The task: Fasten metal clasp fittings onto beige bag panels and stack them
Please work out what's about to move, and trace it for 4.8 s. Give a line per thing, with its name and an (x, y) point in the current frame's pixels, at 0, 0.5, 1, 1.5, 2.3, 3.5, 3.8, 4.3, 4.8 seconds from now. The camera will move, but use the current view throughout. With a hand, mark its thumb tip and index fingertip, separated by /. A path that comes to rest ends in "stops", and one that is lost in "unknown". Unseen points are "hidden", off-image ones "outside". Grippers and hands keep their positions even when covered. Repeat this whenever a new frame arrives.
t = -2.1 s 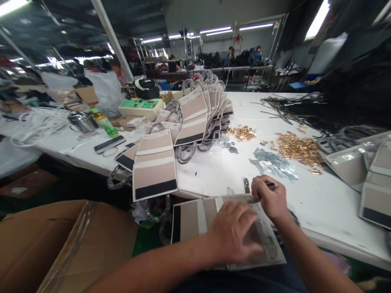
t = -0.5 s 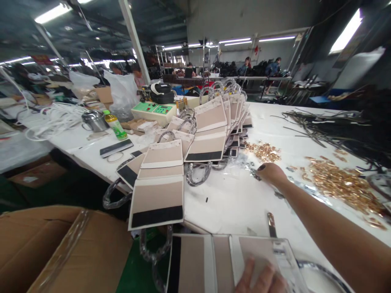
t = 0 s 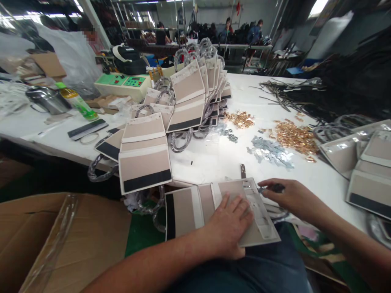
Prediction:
metal hand tool with dark handle: (275, 188) (266, 199) (271, 198) (265, 199) (269, 200) (274, 197) (270, 196) (264, 195) (257, 200)
small silver clasp washer: (260, 190) (252, 202) (256, 205) (252, 207) (256, 206) (255, 207) (253, 207) hidden hidden
right hand: (263, 191)/(259, 188) (255, 203)/(254, 204) (257, 202)/(257, 204) (255, 203)/(255, 206) (259, 205)/(258, 205) (292, 175)/(294, 186) (282, 174)/(282, 186) (250, 180)/(256, 196) (241, 194)/(252, 209)

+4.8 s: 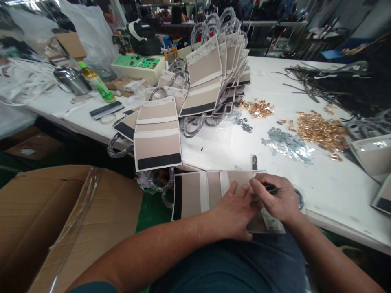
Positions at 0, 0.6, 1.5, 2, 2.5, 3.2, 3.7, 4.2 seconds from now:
beige and burgundy bag panel with handle: (225, 202) (223, 203) (241, 193) (282, 224) (311, 245) (279, 204) (261, 194) (258, 200)
metal hand tool with dark handle: (268, 188) (276, 188) hidden hidden hidden hidden hidden hidden
left hand: (252, 234)/(265, 200) (253, 234)/(263, 203) (269, 219)/(279, 208) (248, 187)/(237, 151) (312, 182)/(270, 158) (250, 141)/(258, 143) (230, 146)/(246, 152) (237, 165)/(254, 175)
right hand: (251, 181)/(260, 196) (275, 171)/(281, 192) unknown

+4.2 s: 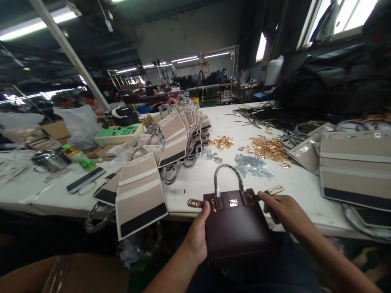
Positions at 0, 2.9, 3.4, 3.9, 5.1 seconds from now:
beige and burgundy bag panel with handle: (237, 228) hidden hidden (267, 252) (243, 226)

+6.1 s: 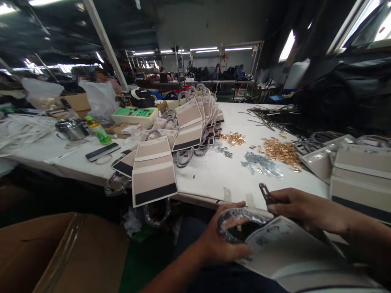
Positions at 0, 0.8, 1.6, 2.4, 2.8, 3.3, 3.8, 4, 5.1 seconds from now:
beige and burgundy bag panel with handle: (296, 260) (281, 223) (287, 227) (280, 231) (277, 231) (281, 230) (279, 233) (280, 231) (277, 239)
metal hand tool with dark handle: hidden (266, 181) hidden (292, 208) (281, 202) (274, 198) (269, 203) (271, 200) (262, 199)
left hand: (256, 261)/(253, 224) (248, 215)/(247, 221) (259, 231)/(257, 240) (253, 226)/(252, 234) (247, 213)/(245, 221) (249, 210)/(247, 215) (249, 211)/(247, 217) stops
right hand: (267, 208)/(271, 217) (266, 164)/(268, 168) unknown

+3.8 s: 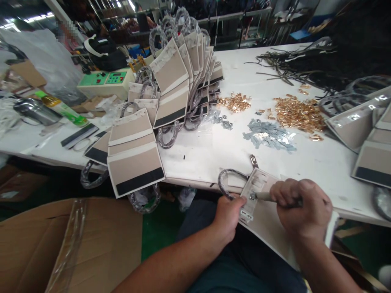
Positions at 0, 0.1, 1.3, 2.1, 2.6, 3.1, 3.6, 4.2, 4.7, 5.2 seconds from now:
metal hand tool with dark handle: (275, 198) (279, 197) (266, 195) (267, 181) (273, 188) (273, 185) (318, 204) (307, 189) (269, 185) (268, 187)
right hand: (294, 183)/(297, 203) (276, 182)/(282, 203) (264, 176)/(271, 197) (261, 179)/(259, 175) (270, 184)/(265, 180) (268, 181)/(265, 178) (301, 198)/(305, 196) (291, 183)/(293, 184) (263, 182)/(261, 179) (262, 184)/(260, 181)

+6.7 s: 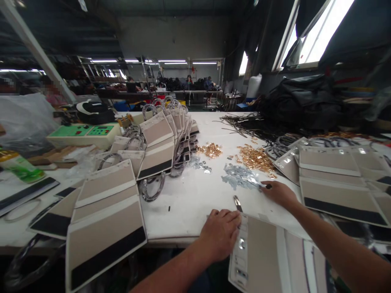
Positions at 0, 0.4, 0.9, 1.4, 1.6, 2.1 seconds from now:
beige and burgundy bag panel with handle: (278, 260) (277, 264) (278, 271) (278, 272) (278, 273) (275, 272)
metal hand tool with dark handle: (268, 186) (268, 185) (254, 214) (254, 216) (255, 216) (261, 220)
thin silver backing plate: (260, 187) (259, 189) (243, 219) (244, 221) (244, 221) (246, 225)
left hand: (239, 231)/(244, 218) (240, 231)/(244, 218) (241, 232)/(243, 215) (244, 225)/(246, 219) stops
right hand: (263, 187)/(262, 185) (263, 188)/(263, 190) (249, 222)/(246, 224) (248, 220)/(248, 221) (248, 218)/(251, 223) (267, 198)/(275, 216)

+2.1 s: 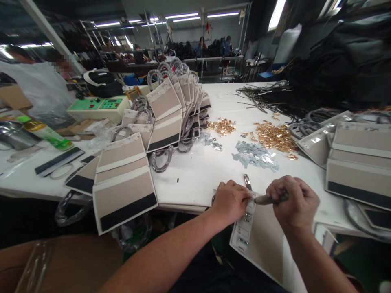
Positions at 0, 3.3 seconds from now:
metal hand tool with dark handle: (270, 199) (250, 177)
left hand: (250, 199)/(253, 198) (251, 190)/(246, 188)
right hand: (282, 177)/(287, 196) (237, 175)/(246, 187)

